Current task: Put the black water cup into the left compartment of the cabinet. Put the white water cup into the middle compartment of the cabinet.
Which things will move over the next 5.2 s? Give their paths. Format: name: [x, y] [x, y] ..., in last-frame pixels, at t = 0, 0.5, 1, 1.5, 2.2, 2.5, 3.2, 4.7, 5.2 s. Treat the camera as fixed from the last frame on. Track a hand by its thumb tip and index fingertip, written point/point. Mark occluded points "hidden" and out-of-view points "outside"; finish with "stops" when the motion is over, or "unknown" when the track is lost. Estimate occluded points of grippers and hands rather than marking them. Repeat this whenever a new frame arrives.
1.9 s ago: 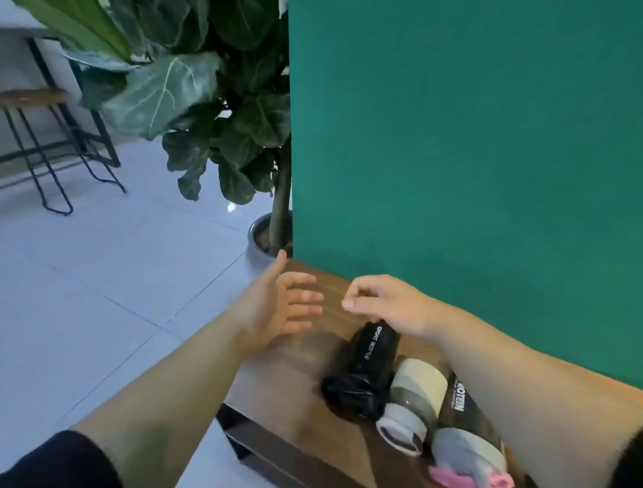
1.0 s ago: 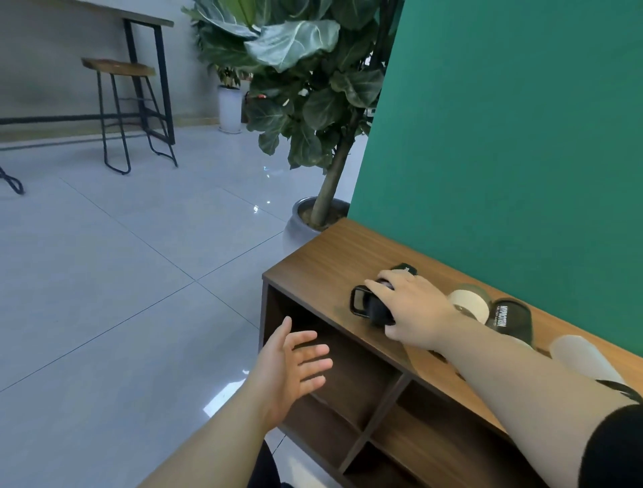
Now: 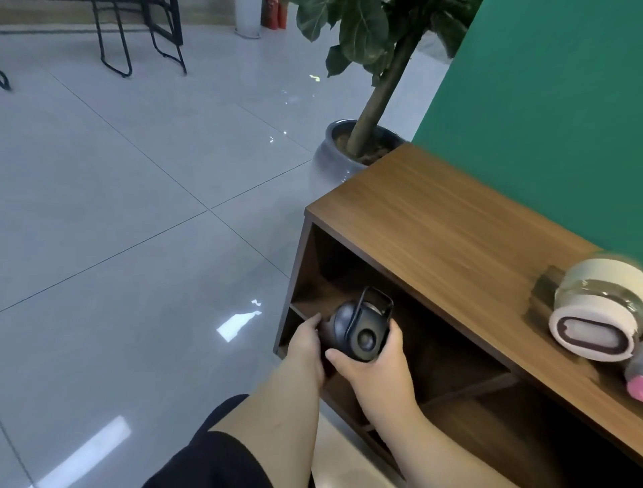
black sport bottle: [354, 328] [331, 302] [332, 290] [332, 286] [329, 294] stops
white cup with cream sleeve: [599, 306] [599, 306] [599, 306] [599, 306] [599, 306] [601, 288] [482, 352] [396, 340] [393, 338]
left hand: [324, 315]/[342, 324] [273, 296]/[303, 313] [272, 291]/[309, 308] [275, 286]/[308, 306] [348, 327]/[362, 344] [375, 337]/[388, 349] [369, 327]/[401, 346] [344, 328]/[381, 352] [346, 326]/[381, 352]
right hand: [326, 360]/[371, 313] [307, 307]/[363, 288] [310, 294]/[363, 278] [309, 290]/[362, 277] [475, 333]/[484, 290] [565, 302]/[631, 286] [515, 416]/[578, 356] [380, 340]/[415, 318] [378, 340]/[413, 317]

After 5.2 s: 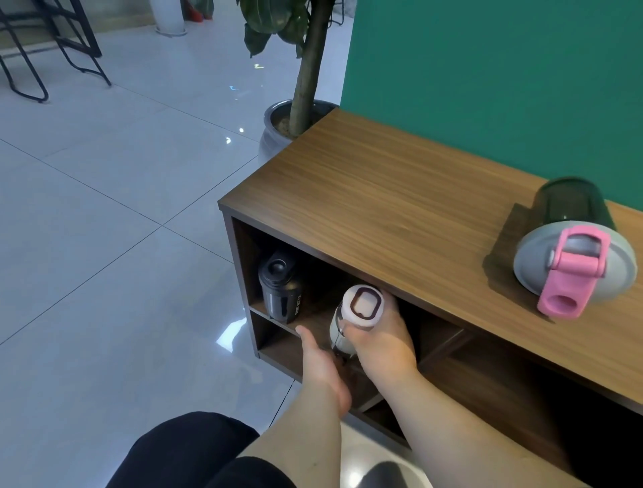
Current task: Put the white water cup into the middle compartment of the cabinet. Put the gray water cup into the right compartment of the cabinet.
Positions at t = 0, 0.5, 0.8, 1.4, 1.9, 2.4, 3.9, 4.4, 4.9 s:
gray shaker with pink cap: [574, 244] [574, 244] [574, 244] outside outside [570, 483] [489, 387] stops
left hand: [302, 318]/[350, 335] [311, 318]/[335, 356] [353, 343]/[365, 360] [444, 390]/[450, 417] [490, 369]/[546, 416] [459, 413]/[501, 435] [424, 376]/[444, 387] [529, 470]/outside [571, 467]/outside
right hand: [337, 325]/[371, 292] [350, 372]/[392, 311] [576, 370]/[596, 286] [640, 342]/outside outside outside/[627, 442] [490, 419]/[490, 372] outside outside

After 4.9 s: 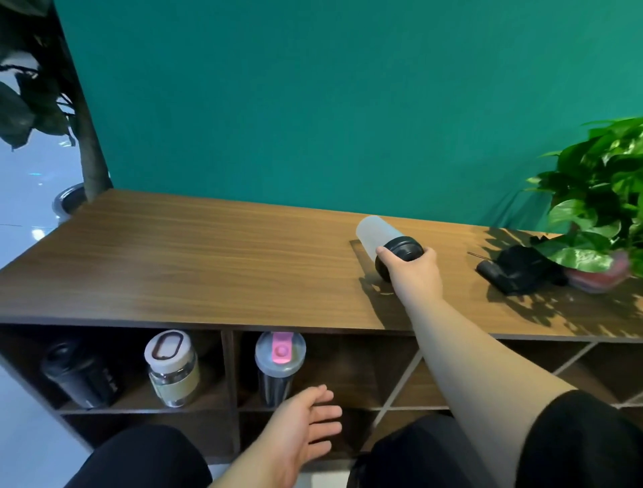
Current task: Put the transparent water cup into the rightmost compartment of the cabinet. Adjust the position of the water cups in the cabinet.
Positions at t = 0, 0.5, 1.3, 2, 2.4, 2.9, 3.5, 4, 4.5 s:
transparent shaker with black lid: [388, 246] [361, 346] [353, 382] [346, 374] [343, 373] [340, 372] [342, 367] stops
left hand: [323, 389]/[337, 401] [302, 366]/[328, 382] [323, 383]/[349, 400] [305, 378]/[338, 391] [307, 378]/[340, 387] [310, 377]/[339, 385] [318, 385]/[329, 399] [312, 360]/[318, 360] [318, 359]/[325, 361]
right hand: [378, 245]/[417, 246] [380, 394]/[398, 315] [337, 404]/[366, 341] [337, 390]/[354, 344] [333, 388]/[351, 343] [331, 387]/[346, 348] [339, 396]/[356, 345] [357, 403]/[367, 359] [355, 404]/[369, 363]

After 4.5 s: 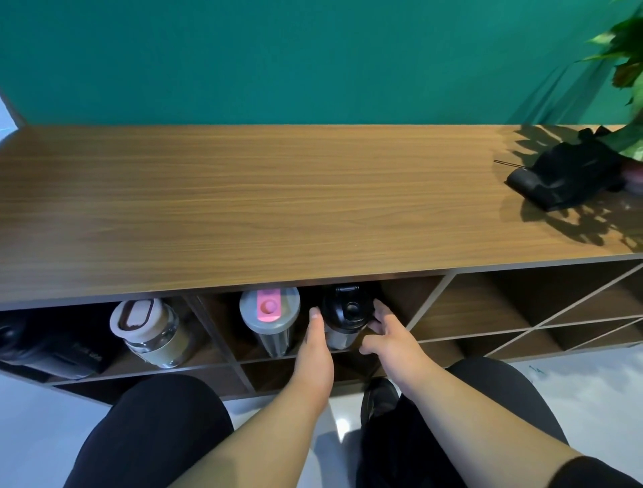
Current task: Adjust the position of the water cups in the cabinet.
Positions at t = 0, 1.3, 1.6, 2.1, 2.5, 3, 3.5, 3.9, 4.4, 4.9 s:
white cup with cream sleeve: [152, 332] [152, 332] [152, 332] [152, 332] [152, 332] [152, 332] [152, 332] [132, 334] [118, 329] [118, 329]
left hand: [315, 308]/[325, 307] [230, 319]/[243, 306] [267, 336]/[280, 336] [320, 311]/[325, 312] [320, 311]/[323, 314] [242, 351]/[263, 352] [32, 311]/[75, 320] [61, 306]/[112, 320] outside outside
right hand: [361, 352]/[375, 304] [279, 352]/[294, 301] [318, 376]/[323, 368] [360, 342]/[369, 309] [362, 340]/[373, 300] [271, 400]/[259, 385] [133, 348]/[165, 305] [125, 343]/[144, 307] [24, 391]/[64, 342] [24, 356]/[61, 314]

